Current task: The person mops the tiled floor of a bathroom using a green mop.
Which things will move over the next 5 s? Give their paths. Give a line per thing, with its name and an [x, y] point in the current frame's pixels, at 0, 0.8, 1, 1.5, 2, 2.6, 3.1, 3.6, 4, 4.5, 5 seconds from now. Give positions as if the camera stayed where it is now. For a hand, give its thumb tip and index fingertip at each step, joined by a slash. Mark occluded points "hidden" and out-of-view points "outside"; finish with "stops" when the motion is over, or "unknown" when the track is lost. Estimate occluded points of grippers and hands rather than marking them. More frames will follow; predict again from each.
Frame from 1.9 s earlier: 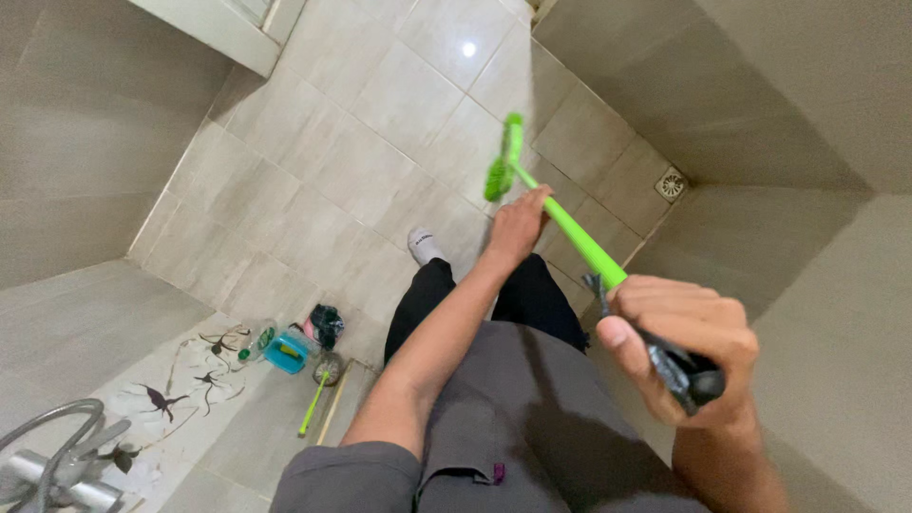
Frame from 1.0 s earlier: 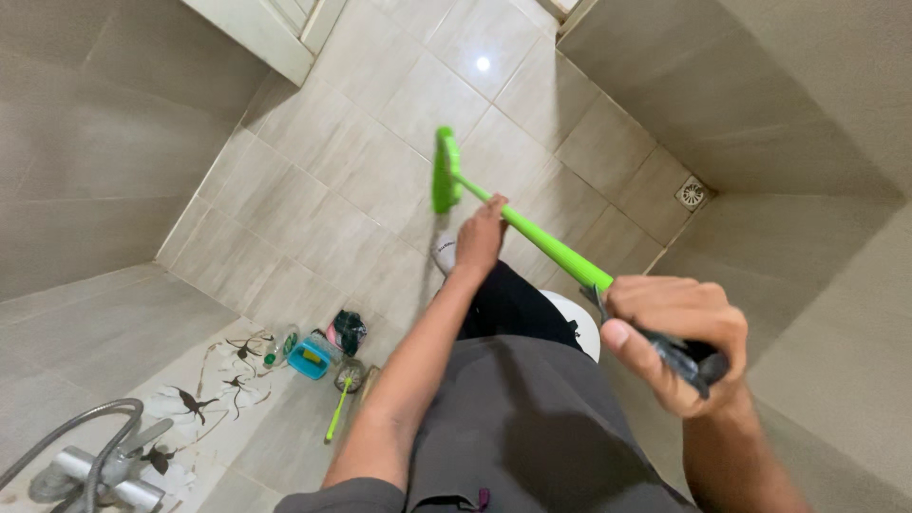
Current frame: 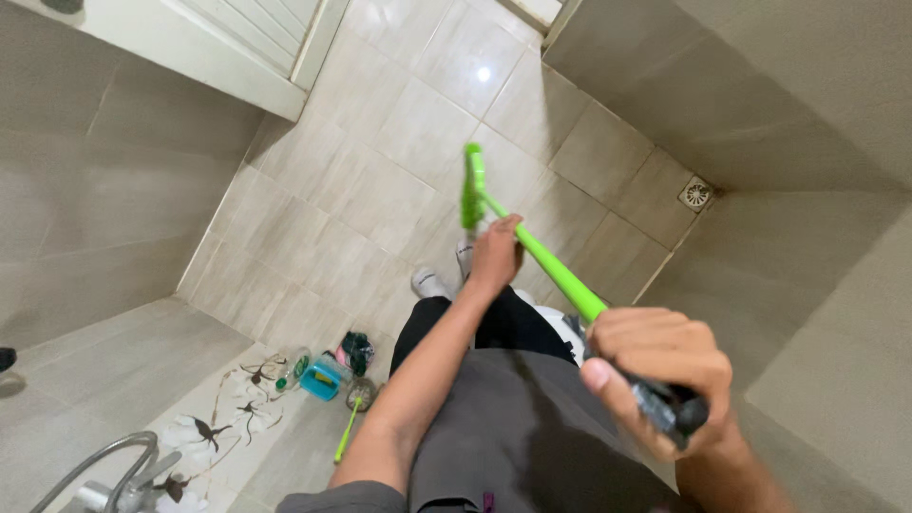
green long-handled mop: [534, 247] [450, 261] [461, 283] [443, 303] [494, 325] [500, 303] [540, 332] [402, 303] [447, 320] [371, 313] [465, 338]
left hand: [518, 241]/[520, 218] [430, 257]/[426, 242] [452, 272]/[450, 251] [431, 290]/[435, 274] [490, 307]/[495, 282] [474, 273]/[465, 277] [550, 305]/[531, 308] [397, 274]/[392, 276] [477, 281]/[464, 291] [372, 283]/[365, 294] [496, 302]/[478, 305]
right hand: [598, 354]/[633, 397] [599, 289]/[612, 339] [523, 381]/[560, 421] [546, 410]/[564, 456] [447, 472]/[494, 504] [643, 379]/[639, 412] [537, 465]/[587, 505] [486, 355]/[501, 376] [398, 442]/[453, 463] [442, 366]/[438, 366] [401, 473]/[457, 495]

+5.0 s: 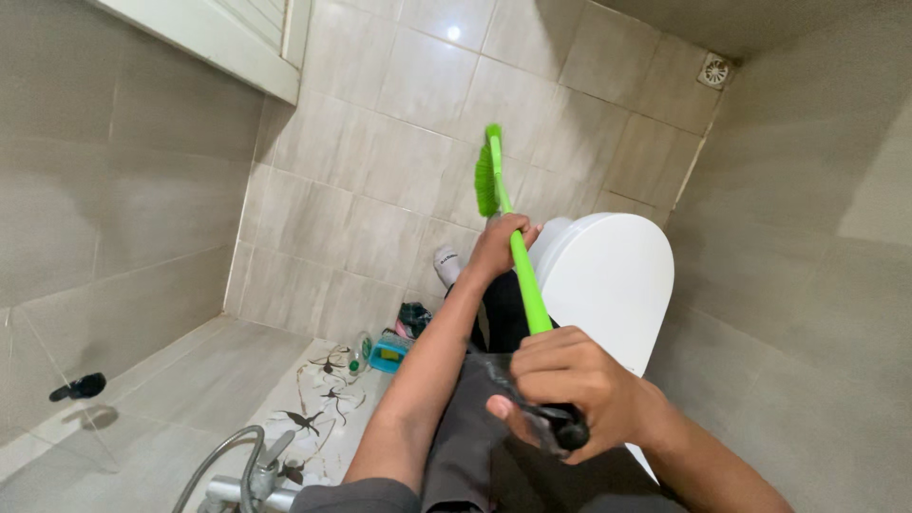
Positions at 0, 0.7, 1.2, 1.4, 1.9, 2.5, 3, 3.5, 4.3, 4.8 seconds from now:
green long-handled mop: [522, 261] [597, 242] [656, 235] [574, 214] [624, 220] [517, 193] [620, 187] [580, 140] [639, 68] [737, 31]
left hand: [540, 225]/[522, 234] [569, 221]/[556, 232] [625, 212]/[599, 225] [537, 200]/[522, 212] [624, 196]/[603, 206] [485, 176]/[478, 191] [631, 183]/[607, 188] [539, 145]/[525, 159] [578, 92]/[565, 105] [708, 62]/[674, 73]
right hand: [498, 394]/[563, 404] [787, 292]/[760, 339] outside [776, 210]/[748, 263] [615, 341]/[669, 340] [660, 178]/[669, 227] [577, 290]/[643, 293] [787, 96]/[765, 157] outside/[876, 34] [794, 47]/[864, 58]

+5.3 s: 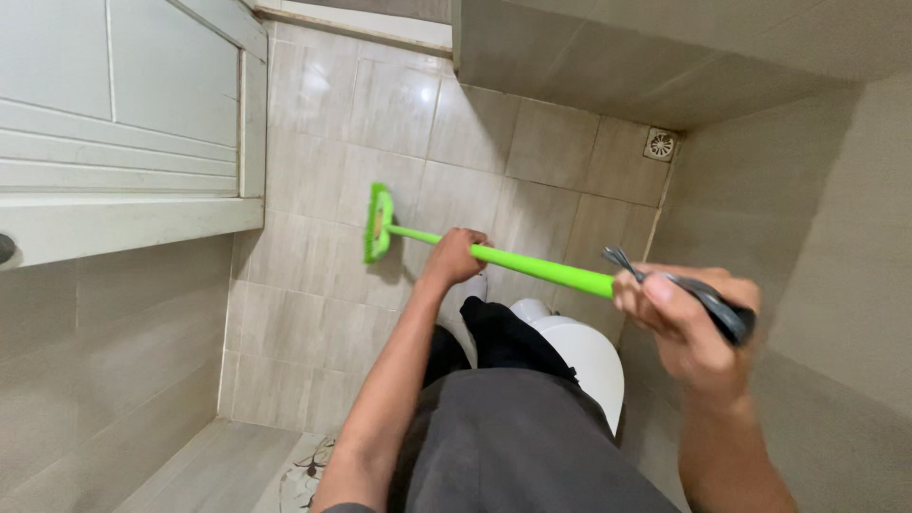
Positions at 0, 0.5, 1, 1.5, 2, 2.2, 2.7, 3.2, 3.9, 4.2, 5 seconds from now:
green long-handled mop: [502, 258] [586, 241] [493, 275] [463, 359] [369, 424] [364, 463] [392, 481] [385, 504] [371, 503] [398, 504] [361, 477]
left hand: [487, 248]/[482, 252] [574, 230]/[569, 225] [481, 261]/[473, 267] [494, 304]/[483, 306] [377, 372]/[371, 380] [381, 391]/[375, 399] [425, 398]/[411, 405] [419, 411]/[416, 410] [396, 427]/[382, 435] [431, 414]/[420, 419] [370, 403]/[369, 412]
right hand: [663, 282]/[654, 331] [664, 304]/[657, 316] [645, 291]/[623, 317] outside [428, 511]/outside outside outside outside outside outside outside

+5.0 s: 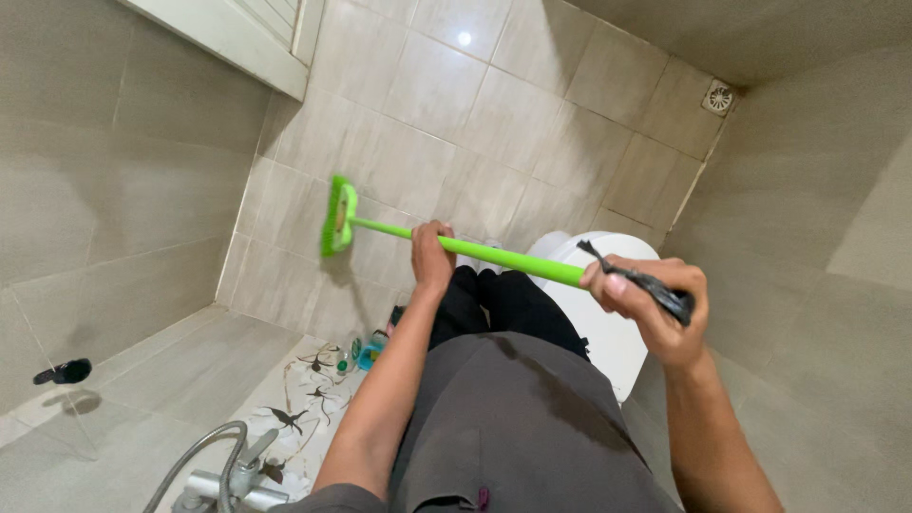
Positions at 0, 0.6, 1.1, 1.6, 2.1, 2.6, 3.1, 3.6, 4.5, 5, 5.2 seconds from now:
green long-handled mop: [469, 249] [525, 235] [505, 235] [529, 229] [542, 224] [495, 221] [540, 208] [501, 202] [627, 153] [579, 137] [665, 123]
left hand: [449, 227]/[447, 237] [515, 220]/[496, 226] [490, 212]/[483, 223] [522, 208]/[509, 221] [540, 203]/[525, 214] [483, 210]/[471, 219] [549, 189]/[533, 199] [484, 193]/[474, 205] [612, 161]/[588, 172] [536, 143]/[525, 156] [640, 130]/[623, 143]
right hand: [615, 276]/[617, 315] [718, 321]/[730, 369] [593, 300]/[647, 333] [641, 327]/[681, 356] [628, 349]/[677, 361] [604, 266]/[641, 294] [548, 330]/[625, 350] [664, 215]/[675, 268] [725, 234]/[803, 245] [778, 109]/[785, 162] [770, 162]/[855, 184]

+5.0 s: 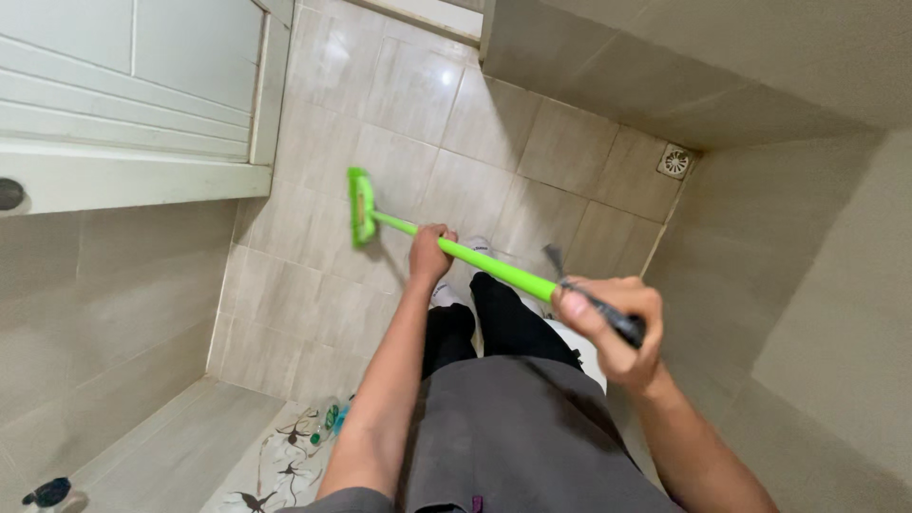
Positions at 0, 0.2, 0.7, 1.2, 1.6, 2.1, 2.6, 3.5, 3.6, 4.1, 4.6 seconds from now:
green long-handled mop: [466, 255] [531, 254] [499, 227] [523, 236] [444, 277] [413, 367] [355, 408] [435, 382] [419, 366] [491, 333] [375, 321]
left hand: [454, 232]/[446, 243] [544, 225]/[533, 233] [486, 210]/[475, 221] [537, 212]/[521, 220] [456, 244]/[447, 254] [445, 313]/[435, 323] [375, 353]/[374, 359] [445, 327]/[437, 329] [421, 323]/[412, 329] [500, 283]/[491, 286] [364, 302]/[366, 285]
right hand: [575, 300]/[594, 343] [533, 390]/[605, 419] [653, 283]/[662, 325] [506, 342]/[574, 365] [504, 369]/[542, 399] outside outside outside [535, 462]/[540, 500] outside [463, 376]/[483, 398]

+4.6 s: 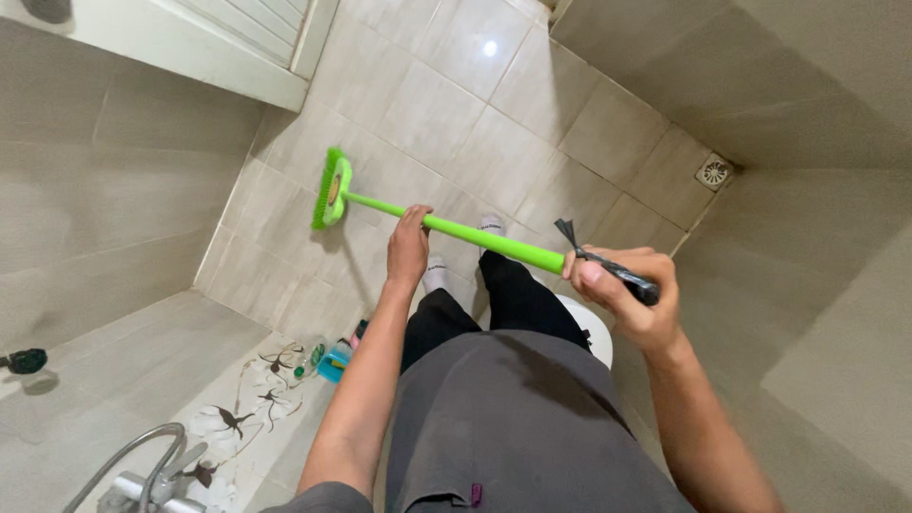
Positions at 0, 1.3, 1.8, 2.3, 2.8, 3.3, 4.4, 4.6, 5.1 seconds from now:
green long-handled mop: [455, 229] [437, 358] [440, 352] [486, 362] [504, 383] [543, 371] [520, 382] [509, 391] [433, 354]
left hand: [421, 226]/[428, 208] [452, 316]/[455, 302] [438, 320]/[441, 304] [483, 320]/[491, 306] [483, 347]/[492, 335] [526, 327]/[536, 310] [518, 338]/[527, 319] [521, 343]/[523, 327] [415, 327]/[419, 309]
right hand: [596, 267]/[602, 302] outside outside [475, 502]/outside outside outside outside outside [557, 442]/[540, 479]

